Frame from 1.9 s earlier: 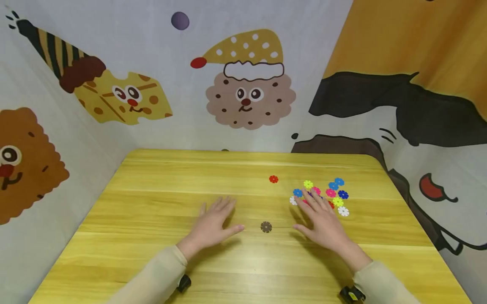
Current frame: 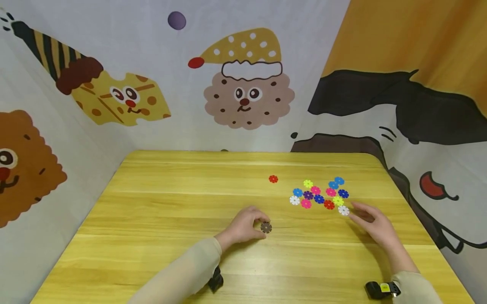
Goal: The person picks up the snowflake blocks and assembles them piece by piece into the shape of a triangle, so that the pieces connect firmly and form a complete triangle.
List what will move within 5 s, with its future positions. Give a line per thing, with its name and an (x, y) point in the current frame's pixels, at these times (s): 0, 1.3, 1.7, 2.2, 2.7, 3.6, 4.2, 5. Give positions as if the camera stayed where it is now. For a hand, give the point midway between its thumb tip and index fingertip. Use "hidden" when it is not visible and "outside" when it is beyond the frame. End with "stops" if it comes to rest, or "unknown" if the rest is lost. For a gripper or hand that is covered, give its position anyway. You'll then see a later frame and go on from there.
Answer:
brown snowflake block: (266, 227) (263, 227) (262, 225) (262, 223) (257, 221) (257, 210) (257, 206) (255, 205)
white snowflake block: (344, 211) (343, 211) (343, 211) (345, 210) (333, 213) (274, 208) (264, 204) (261, 204)
left hand: (271, 231) (267, 231) (267, 229) (264, 224) (260, 222) (259, 210) (259, 204) (258, 203)
right hand: (354, 211) (347, 213) (347, 213) (348, 212) (336, 212) (277, 209) (269, 205) (267, 206)

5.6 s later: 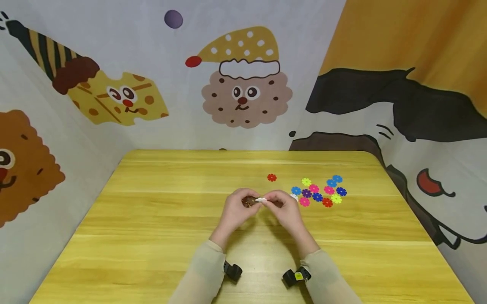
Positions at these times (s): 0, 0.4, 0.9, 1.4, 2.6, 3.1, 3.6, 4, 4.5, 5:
brown snowflake block: (249, 201) (247, 202) (242, 202) (237, 201) (235, 202) (236, 202) (238, 204) (241, 204) (243, 204) (245, 204)
white snowflake block: (259, 199) (258, 202) (254, 201) (249, 201) (247, 202) (248, 202) (250, 205) (253, 204) (256, 205) (258, 204)
yellow snowflake block: (336, 198) (336, 198) (336, 198) (336, 198) (337, 199) (339, 201) (333, 202) (302, 202) (278, 205) (268, 205)
left hand: (261, 202) (259, 202) (256, 203) (250, 204) (248, 205) (249, 206) (251, 207) (254, 207) (258, 207) (261, 207)
right hand: (265, 201) (268, 202) (311, 200) (340, 200) (340, 201) (344, 203) (338, 202) (307, 202) (281, 205) (271, 204)

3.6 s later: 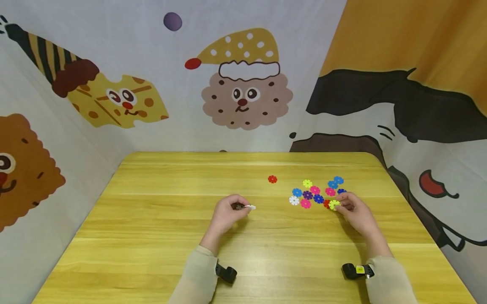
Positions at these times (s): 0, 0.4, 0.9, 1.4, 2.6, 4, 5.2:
yellow snowflake block: (334, 204) (303, 204) (279, 207) (268, 207) (261, 207) stops
left hand: (252, 209) (254, 209) (258, 209) (262, 209) (266, 209) (259, 207) (259, 207)
right hand: (339, 204) (308, 204) (282, 207) (272, 206) (267, 203) (338, 202) (332, 207)

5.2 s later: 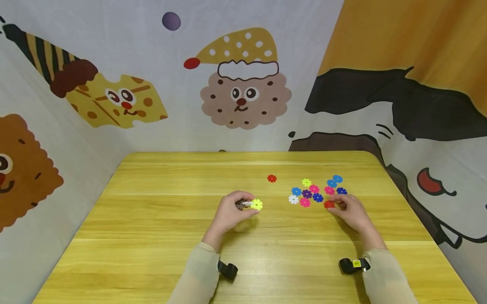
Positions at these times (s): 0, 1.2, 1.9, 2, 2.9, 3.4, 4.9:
red snowflake block: (329, 204) (286, 207) (272, 206) (272, 206) (272, 204) (272, 203) (272, 199)
right hand: (332, 206) (290, 206) (275, 206) (275, 206) (277, 205) (277, 203) (277, 200)

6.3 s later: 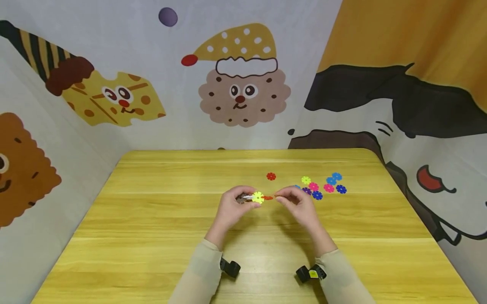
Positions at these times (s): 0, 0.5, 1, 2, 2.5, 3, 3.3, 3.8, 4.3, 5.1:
brown snowflake block: (241, 198) (235, 197) (235, 197) (236, 198) (238, 199) (240, 200) (242, 200) (240, 200) (247, 181) (250, 169)
white snowflake block: (248, 197) (242, 196) (241, 196) (243, 197) (245, 198) (247, 199) (249, 200) (247, 201) (253, 186) (253, 175)
yellow snowflake block: (258, 198) (252, 196) (251, 197) (253, 197) (255, 198) (257, 199) (258, 200) (257, 202) (259, 192) (256, 183)
red snowflake block: (268, 198) (262, 196) (261, 197) (262, 198) (265, 198) (266, 199) (266, 199) (265, 203) (266, 198) (259, 192)
dark blue snowflake block: (317, 195) (317, 195) (317, 195) (314, 197) (287, 201) (275, 199) (275, 198) (273, 206) (272, 204) (261, 199)
left hand: (260, 199) (255, 198) (253, 199) (255, 199) (257, 200) (259, 200) (260, 200) (259, 202) (248, 190) (263, 202)
right hand: (281, 197) (320, 192) (322, 195) (317, 198) (290, 200) (279, 198) (278, 199) (277, 204) (276, 204) (268, 200)

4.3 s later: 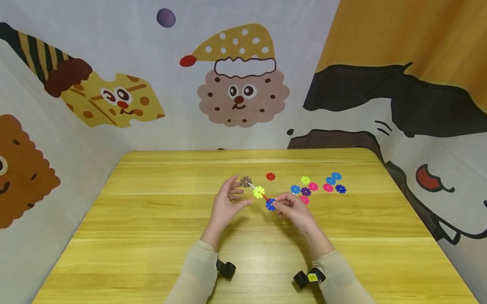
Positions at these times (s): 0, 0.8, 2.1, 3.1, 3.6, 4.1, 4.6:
brown snowflake block: (246, 182) (249, 169) (253, 166) (252, 166) (251, 167) (252, 167) (255, 169)
white snowflake block: (252, 186) (252, 176) (254, 173) (252, 173) (252, 173) (253, 174) (256, 175)
yellow snowflake block: (259, 193) (255, 183) (254, 181) (253, 182) (252, 181) (254, 182) (256, 183)
red snowflake block: (266, 198) (258, 192) (254, 190) (253, 190) (252, 190) (254, 191) (256, 191)
dark blue snowflake block: (271, 204) (259, 199) (253, 198) (252, 198) (252, 198) (254, 198) (256, 199)
pink snowflake block: (304, 199) (304, 199) (304, 199) (305, 203) (306, 204) (299, 207) (273, 202)
left hand: (247, 190) (262, 202) (257, 200) (257, 201) (256, 201) (258, 201) (260, 202)
right hand: (276, 204) (267, 200) (310, 196) (306, 203) (307, 205) (301, 208) (277, 203)

